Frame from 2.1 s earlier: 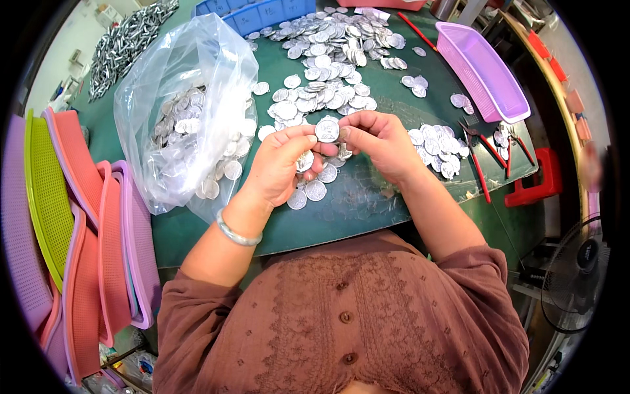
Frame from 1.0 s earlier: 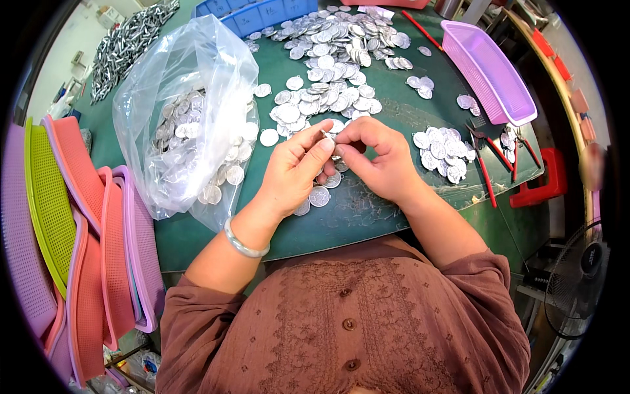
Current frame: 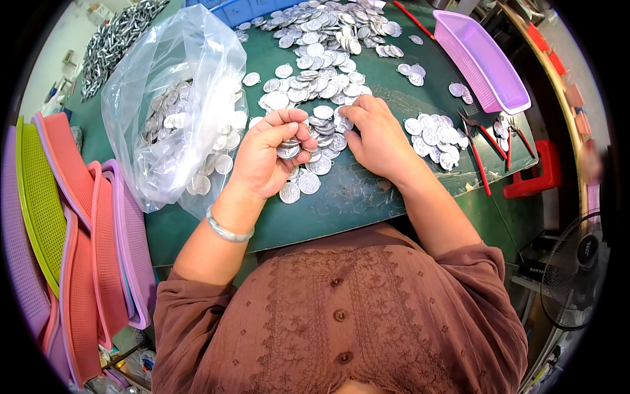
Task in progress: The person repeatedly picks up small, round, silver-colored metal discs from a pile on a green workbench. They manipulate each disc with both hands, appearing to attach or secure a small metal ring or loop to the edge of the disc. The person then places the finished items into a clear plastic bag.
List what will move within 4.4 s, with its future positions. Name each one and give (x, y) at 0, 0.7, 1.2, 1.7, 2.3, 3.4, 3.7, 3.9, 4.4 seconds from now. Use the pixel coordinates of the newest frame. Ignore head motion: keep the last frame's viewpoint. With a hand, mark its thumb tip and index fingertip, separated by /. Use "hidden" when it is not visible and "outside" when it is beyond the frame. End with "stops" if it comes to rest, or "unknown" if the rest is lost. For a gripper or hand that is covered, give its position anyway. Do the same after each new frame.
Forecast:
handful of silver discs: (288, 149) (296, 155) (301, 161) (295, 150) (291, 143) (301, 157) stops
silver disc: (344, 119) (344, 131) (330, 132) (326, 124) stops
left hand: (292, 121)/(302, 120) (309, 130)/(319, 125) (318, 133)/(319, 135) (312, 127)/(314, 124) (313, 129)/(316, 122) (314, 128)/(321, 135) (311, 127)/(319, 140) (310, 127)/(318, 140) (309, 125)/(317, 135)
right hand: (353, 131)/(346, 114) (354, 133)/(351, 120) (343, 123)/(335, 111) (341, 132)/(333, 127) (343, 127)/(336, 119) (341, 127)/(336, 123) (343, 125)/(335, 122) (345, 122)/(335, 124) (341, 126)/(334, 131)

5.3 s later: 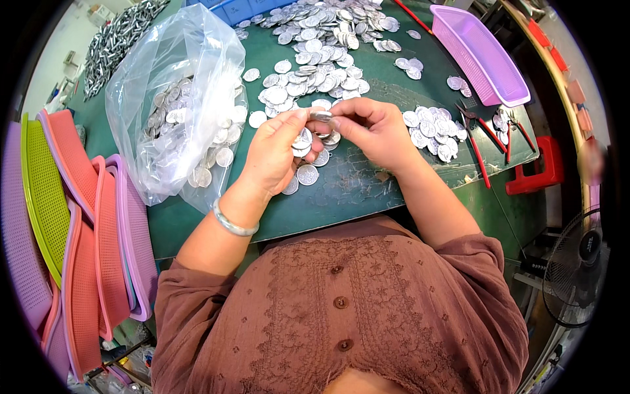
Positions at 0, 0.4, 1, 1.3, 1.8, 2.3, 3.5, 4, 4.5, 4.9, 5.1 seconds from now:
handful of silver discs: (301, 143) (296, 140) (284, 134) (286, 138) (289, 134) (295, 145) (297, 144) (297, 144) (298, 147) stops
silver disc: (320, 116) (311, 126) hidden hidden hidden hidden hidden hidden hidden hidden hidden
silver disc: hidden hidden (321, 105) (329, 110) (324, 123) (321, 119) (320, 117) (318, 120) (318, 127) stops
left hand: (302, 111)/(323, 114) (284, 100)/(321, 108) (287, 107)/(291, 109) (293, 111)/(299, 108) (314, 123)/(316, 126) (308, 118)/(311, 120) (306, 117)/(316, 105) (306, 119)/(315, 106) (310, 121)/(316, 110) stops
right hand: (336, 123)/(329, 116) (338, 124)/(331, 116) (345, 117)/(331, 104) (343, 116)/(333, 107) (333, 118)/(324, 111) (339, 117)/(331, 115) (335, 124)/(331, 111) (350, 105)/(349, 90) (335, 125)/(329, 123) stops

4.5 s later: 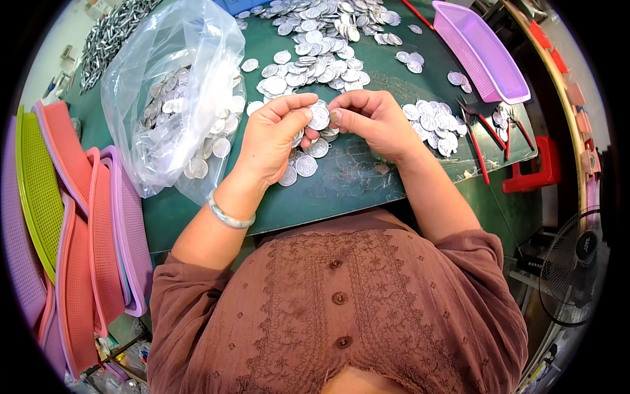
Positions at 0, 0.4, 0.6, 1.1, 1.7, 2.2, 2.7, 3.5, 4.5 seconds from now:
silver disc: (318, 117) (319, 120) (320, 119) (321, 120) (355, 102) (384, 95) outside hidden hidden
left hand: (310, 112)/(316, 100) (313, 115)/(317, 103) (313, 113)/(317, 102) (315, 114)/(319, 104) (302, 109)/(313, 102) (298, 104)/(309, 104) (317, 115)/(327, 114) (158, 82)/(158, 75) (308, 97)/(317, 96)
right hand: (336, 115)/(328, 114) (334, 120)/(329, 118) (335, 119)/(331, 118) (337, 120)/(332, 119) (370, 101)/(368, 102) (399, 97)/(396, 98) outside (332, 85)/(335, 67) (336, 109)/(336, 110)

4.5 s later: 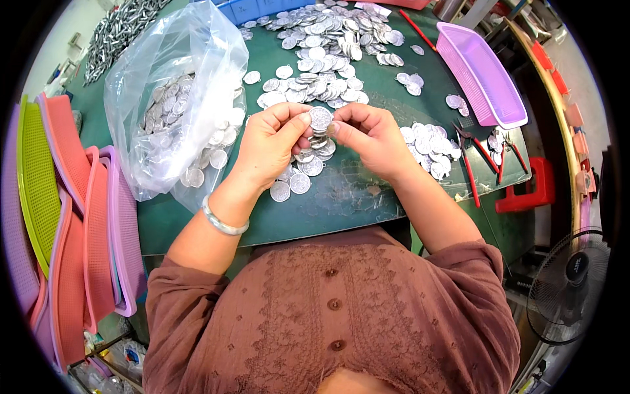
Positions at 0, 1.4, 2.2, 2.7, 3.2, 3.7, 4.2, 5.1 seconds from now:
silver disc: (320, 119) (317, 121) (308, 122) (275, 136) hidden hidden hidden hidden
left hand: (306, 116)/(315, 115) (292, 117)/(319, 111) (304, 127)/(315, 111) (282, 108)/(290, 113) (300, 124)/(304, 122) (306, 128)/(307, 123) (302, 126)/(306, 124) (301, 129)/(307, 129)

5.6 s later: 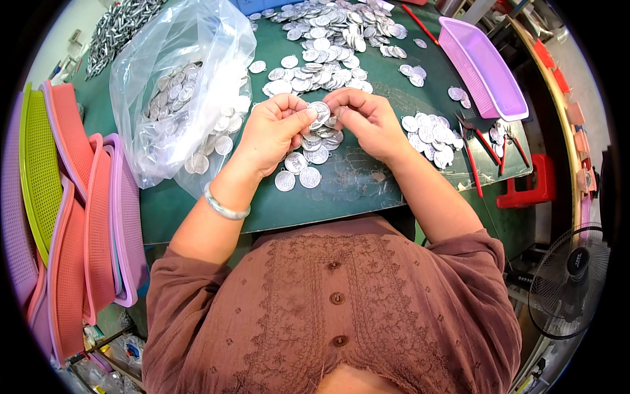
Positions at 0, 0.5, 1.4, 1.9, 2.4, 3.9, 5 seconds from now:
left hand: (314, 113)/(311, 114) (308, 106)/(314, 107) (307, 105)/(314, 102) (314, 109)/(320, 98) (310, 112)/(322, 99) (308, 106)/(311, 107) (308, 109)/(313, 116)
right hand: (336, 116)/(328, 111) (340, 109)/(334, 112) (334, 113)/(333, 106) (332, 123)/(334, 114) (340, 113)/(338, 105) (336, 115)/(333, 98) (339, 113)/(334, 110)

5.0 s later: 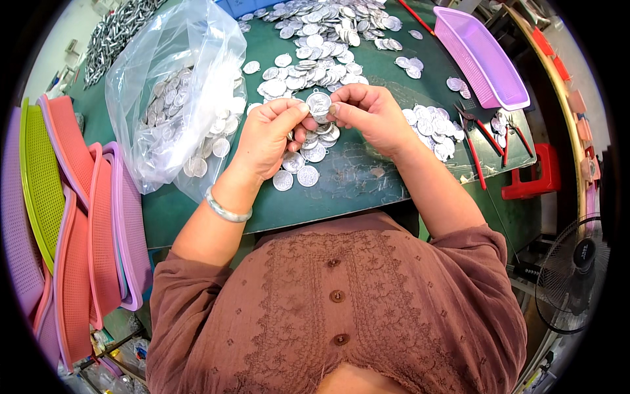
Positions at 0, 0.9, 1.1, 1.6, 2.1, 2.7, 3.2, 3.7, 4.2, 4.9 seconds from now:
silver disc: (319, 103) (312, 108) (287, 113) hidden hidden hidden hidden hidden hidden hidden
silver disc: hidden (341, 109) (341, 110) (324, 105) (319, 106) (318, 109) (317, 105) (314, 107) (290, 105) hidden
left hand: (302, 107)/(308, 114) (304, 108)/(314, 97) (287, 98)/(298, 97) (295, 102)/(299, 105) (306, 107)/(308, 109) (304, 107)/(306, 112) (308, 109)/(318, 101) (310, 114)/(319, 97) (282, 97)/(293, 98) (304, 110)/(307, 108)
right hand: (334, 109)/(329, 106) (344, 101)/(340, 93) (333, 116)/(332, 105) (333, 109)/(332, 107) (333, 105)/(324, 107) (334, 108)/(327, 112) (328, 115)/(329, 111) (328, 118)/(328, 109) (327, 119)/(321, 106) (329, 119)/(328, 113)

